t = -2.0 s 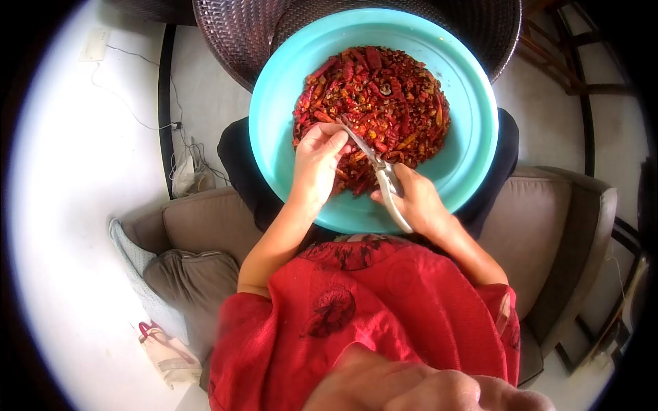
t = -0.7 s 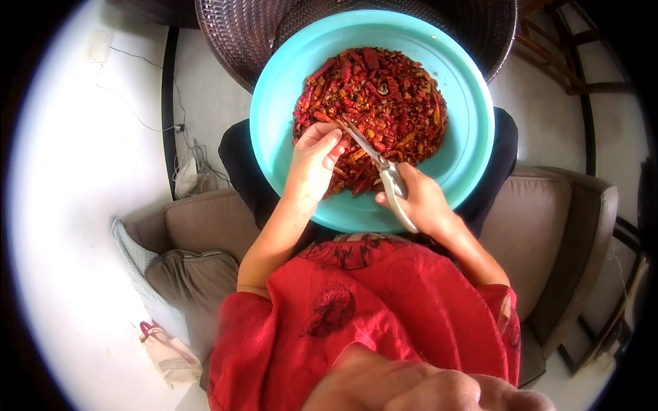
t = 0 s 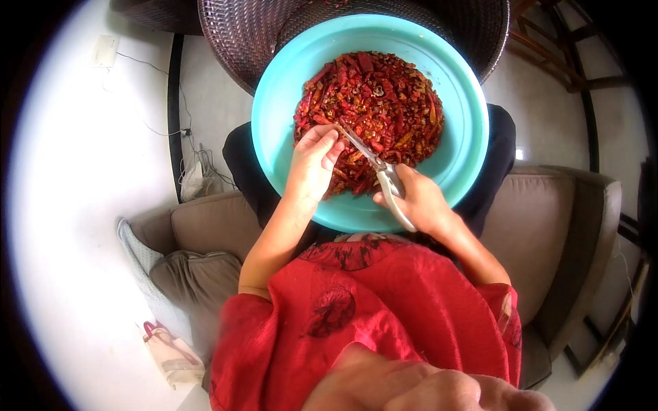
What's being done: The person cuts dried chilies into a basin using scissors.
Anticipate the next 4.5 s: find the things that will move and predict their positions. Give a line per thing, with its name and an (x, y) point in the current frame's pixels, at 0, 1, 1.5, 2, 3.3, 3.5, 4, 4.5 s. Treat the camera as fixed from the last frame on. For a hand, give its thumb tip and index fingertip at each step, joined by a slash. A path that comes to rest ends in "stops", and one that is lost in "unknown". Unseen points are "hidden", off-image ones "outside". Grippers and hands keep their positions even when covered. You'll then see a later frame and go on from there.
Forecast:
gray-handled metal scissors: (381, 167) (379, 171) (376, 168) (391, 161) (402, 169) (394, 173) (391, 171) (388, 167)
dried red chilies: hidden hidden hidden hidden hidden (304, 111) (340, 133) (352, 142)
left hand: (331, 133)/(332, 130) (335, 135)/(335, 130) (341, 138)/(340, 139) (339, 133)/(333, 124) (313, 130)/(315, 125) (317, 138)/(318, 131) (336, 130)/(338, 137) (355, 146)/(359, 146)
right hand: (376, 196)/(395, 184) (374, 197)/(392, 190) (373, 194)/(393, 182) (386, 186)/(400, 182) (397, 195)/(407, 192) (389, 199)/(403, 194) (387, 206)/(406, 188) (386, 199)/(408, 188)

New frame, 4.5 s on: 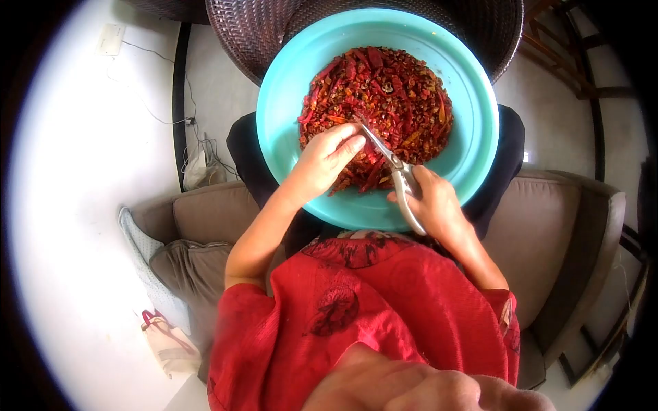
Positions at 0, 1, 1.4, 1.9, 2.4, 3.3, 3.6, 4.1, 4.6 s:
dried red chilies: (360, 137) (356, 144) (352, 141) (349, 138) (350, 137) (347, 132) (345, 133) (350, 134) (352, 135)
left hand: (363, 141)/(366, 140) (356, 145)/(363, 149) (349, 136)/(352, 146) (349, 139)/(355, 146) (353, 138)/(358, 146) (351, 136)/(354, 126) (342, 133)/(340, 127) (345, 131)/(347, 132) (344, 131)/(347, 132)
right hand: (392, 196)/(415, 186) (384, 189)/(406, 180) (384, 189)/(406, 177) (382, 193)/(406, 174) (384, 188)/(406, 173) (384, 186)/(406, 178) (384, 185)/(405, 180) (379, 190)/(403, 176) (382, 193)/(404, 175)

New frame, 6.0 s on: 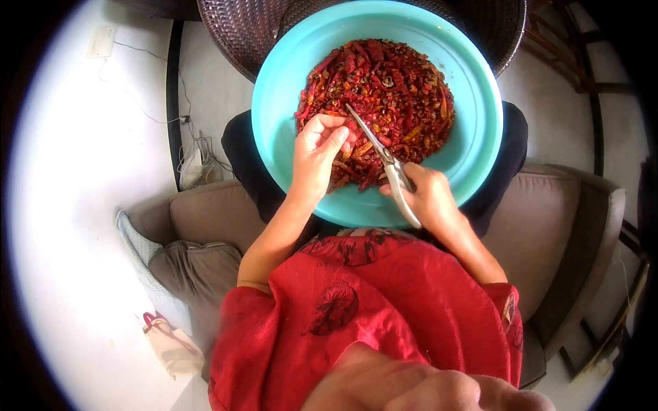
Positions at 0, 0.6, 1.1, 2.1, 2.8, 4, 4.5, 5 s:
left hand: (346, 131)/(346, 124) (349, 133)/(347, 129) (345, 131)/(344, 126) (345, 132)/(344, 127) (350, 135)/(341, 132) (345, 143)/(350, 133) (349, 143)/(353, 136) (347, 142)/(350, 139)

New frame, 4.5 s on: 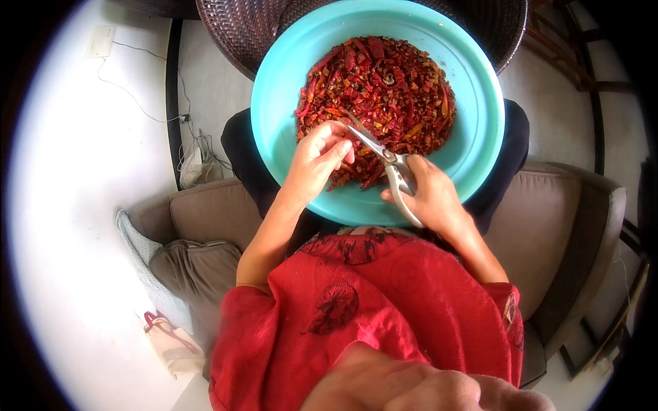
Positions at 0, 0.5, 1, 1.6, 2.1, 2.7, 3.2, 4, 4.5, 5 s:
left hand: (349, 141)/(353, 134) (347, 140)/(351, 137) (340, 142)/(343, 133) (345, 142)/(348, 134) (343, 139)/(347, 132) (345, 135)/(345, 135) (341, 134)/(342, 133) (337, 135)/(340, 133) (340, 138)/(344, 137) (342, 144)/(345, 147)
right hand: (387, 190)/(408, 175) (385, 191)/(405, 174) (386, 188)/(408, 178) (384, 188)/(407, 176) (383, 191)/(405, 172) (382, 190)/(405, 185) (379, 193)/(397, 184) (377, 197)/(399, 175) (378, 193)/(402, 185) (379, 195)/(403, 187)

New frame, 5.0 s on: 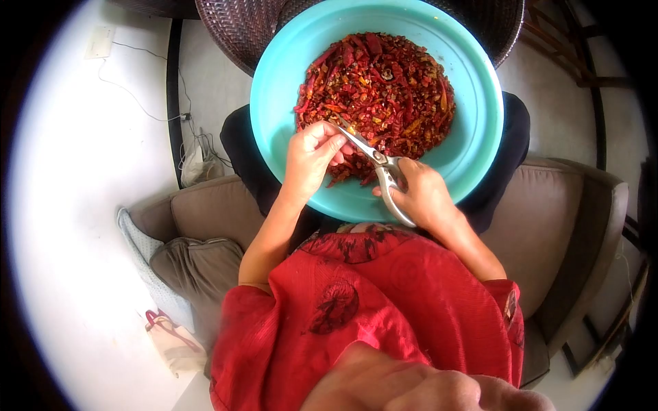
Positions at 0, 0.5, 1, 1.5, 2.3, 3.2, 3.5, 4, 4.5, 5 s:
gray-handled metal scissors: (379, 159) (443, 141) (417, 148) (394, 154) (389, 153) (386, 157) (386, 153) (387, 158) (385, 157) (382, 155)
left hand: (341, 136)/(344, 140) (362, 139)/(361, 130) (346, 143)/(345, 126) (347, 142)/(353, 125) (340, 139)/(351, 129) (336, 135)/(347, 127) (336, 131)/(348, 123) (334, 126)/(346, 123) stops
right hand: (379, 188)/(403, 180) (423, 172)/(428, 161) (405, 182)/(424, 163) (386, 188)/(409, 175) (382, 186)/(406, 171) (381, 193)/(402, 177) (378, 192)/(401, 169) (382, 189)/(402, 177) (377, 191)/(399, 171) (377, 190)/(398, 169)

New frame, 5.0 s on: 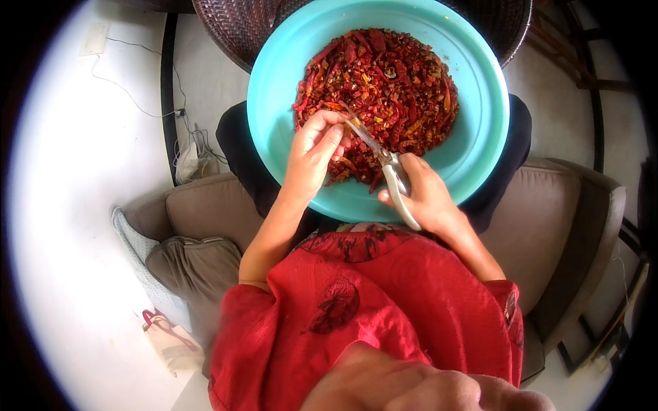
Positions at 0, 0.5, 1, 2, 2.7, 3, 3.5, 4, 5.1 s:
left hand: (339, 125)/(347, 122) (339, 127)/(346, 122) (351, 133)/(353, 126) (346, 136)/(345, 134) (335, 127)/(334, 125) (349, 131)/(348, 129) (341, 128)/(341, 127) (348, 128)/(349, 128) (343, 129)/(343, 131)
right hand: (379, 193)/(400, 171) (377, 195)/(397, 176) (374, 191)/(399, 176) (375, 194)/(395, 181) (376, 195)/(399, 179) (372, 191)/(395, 176) (376, 190)/(390, 188) (372, 189)/(395, 171) (375, 195)/(389, 189)

